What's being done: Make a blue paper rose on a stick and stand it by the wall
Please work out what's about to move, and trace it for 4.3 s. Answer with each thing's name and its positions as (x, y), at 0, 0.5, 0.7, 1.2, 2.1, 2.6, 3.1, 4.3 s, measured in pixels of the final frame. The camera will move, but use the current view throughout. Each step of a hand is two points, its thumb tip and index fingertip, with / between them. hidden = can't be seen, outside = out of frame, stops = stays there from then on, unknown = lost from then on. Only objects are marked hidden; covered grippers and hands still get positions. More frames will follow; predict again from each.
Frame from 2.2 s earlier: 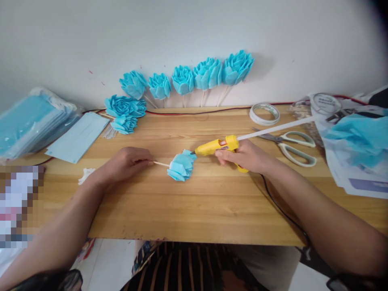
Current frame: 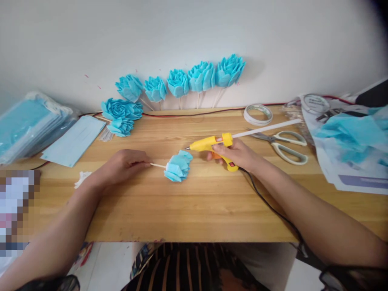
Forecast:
yellow hot glue gun: (216, 145) (228, 134) (231, 132) (269, 140) outside (387, 181) (376, 180) (329, 186)
right hand: (209, 146)/(208, 156) (223, 120)/(219, 142) (225, 132)/(223, 137) (249, 155)/(252, 140) (363, 191)/(379, 174) (337, 191)/(352, 176) (340, 196)/(346, 180) (353, 200)/(334, 181)

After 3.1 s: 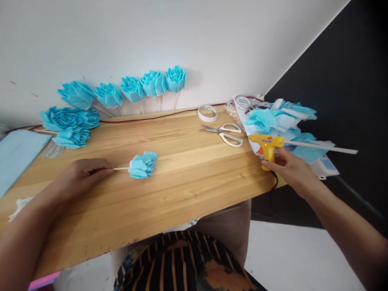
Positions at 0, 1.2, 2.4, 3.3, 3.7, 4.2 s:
yellow hot glue gun: (268, 145) (251, 156) (241, 143) stops
white-handled scissors: (222, 133) (222, 133) (209, 132) (215, 122) stops
right hand: (260, 162)/(263, 151) (267, 163)/(258, 154) (215, 136)/(206, 124) (155, 146)/(157, 152) (155, 144)/(156, 155) (156, 152)/(155, 157)

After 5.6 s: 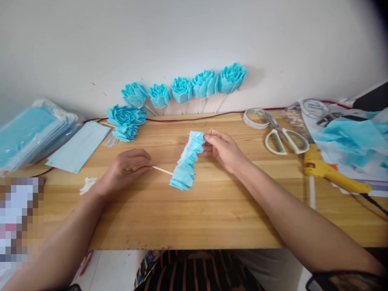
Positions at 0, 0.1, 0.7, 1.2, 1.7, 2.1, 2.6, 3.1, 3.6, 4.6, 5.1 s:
left hand: (151, 166)/(153, 168) (152, 164)/(153, 167) (151, 164)/(153, 167) (152, 164)/(152, 168) (152, 163)/(152, 167) (152, 164)/(151, 169) (153, 164)/(152, 170) (156, 168)/(153, 174) (160, 169)/(162, 167) (168, 167)/(171, 154) (167, 170)/(178, 160)
right hand: (201, 137)/(202, 140) (201, 137)/(203, 139) (201, 136)/(202, 141) (200, 137)/(201, 142) (198, 138)/(199, 143) (195, 140)/(198, 145) (195, 142)/(196, 148) (192, 146)/(194, 152) (193, 146)/(195, 152) (194, 145)/(196, 149) (193, 147)/(190, 149)

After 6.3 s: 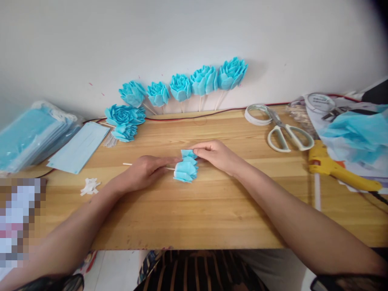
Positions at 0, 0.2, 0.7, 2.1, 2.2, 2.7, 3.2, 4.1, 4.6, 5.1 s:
blue paper rose on a stick: (186, 169) (185, 169) (185, 169) (185, 172) (184, 172) (183, 172) (182, 156) (182, 148) (170, 150) (170, 152)
left hand: (169, 169)/(182, 161) (169, 169)/(182, 161) (169, 169)/(182, 162) (167, 170)/(182, 168) (166, 170)/(182, 168) (168, 168)/(175, 165) (163, 158)/(171, 158) (162, 155)/(168, 155) (153, 150)/(155, 153) (154, 151)/(155, 153)
right hand: (192, 152)/(183, 153) (192, 151)/(184, 152) (192, 154)/(184, 156) (193, 162)/(180, 164) (193, 163)/(180, 164) (192, 168)/(177, 166) (194, 156)/(178, 155) (179, 165)/(186, 119) (197, 144)/(198, 158) (186, 155)/(176, 150)

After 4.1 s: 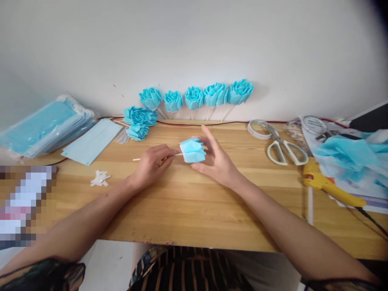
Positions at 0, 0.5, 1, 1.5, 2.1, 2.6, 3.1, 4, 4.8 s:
blue paper rose on a stick: (192, 151) (181, 151) (181, 154) (184, 161) (185, 162) (186, 151) (190, 162) (188, 163) (219, 143)
left hand: (173, 155)/(178, 157) (166, 150)/(167, 153) (166, 151)/(167, 153) (171, 155)/(171, 158) (171, 156)/(173, 155) (172, 155)/(175, 158) (176, 162)/(178, 166) (178, 161)/(178, 165) (211, 148)/(198, 161)
right hand: (190, 166)/(199, 126) (209, 148)/(207, 160) (197, 157)/(187, 152) (196, 160)/(190, 159) (197, 159)/(193, 160) (209, 144)/(202, 134) (195, 160)/(187, 158) (186, 171)/(183, 163) (218, 171)/(196, 133)

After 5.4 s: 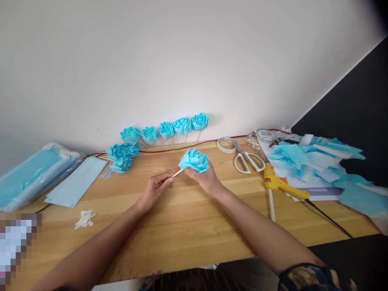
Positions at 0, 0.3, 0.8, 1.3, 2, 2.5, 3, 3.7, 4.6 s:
blue paper rose on a stick: (193, 162) (190, 158) (192, 160) (192, 158) (184, 166) (178, 172) (174, 174) (183, 163) (189, 163)
left hand: (175, 178)/(176, 181) (170, 174)/(172, 177) (173, 176)/(173, 178) (173, 175)/(173, 178) (176, 177)/(176, 178) (178, 170)/(173, 175) (181, 172)/(178, 174) (178, 168)/(181, 165) (180, 167)/(179, 172)
right hand: (183, 168)/(181, 163) (190, 177)/(191, 136) (181, 176)/(195, 137) (185, 170)/(195, 137) (179, 178)/(183, 146) (189, 177)/(185, 155) (182, 176)/(176, 175) (191, 159)/(189, 160) (181, 181)/(187, 141)

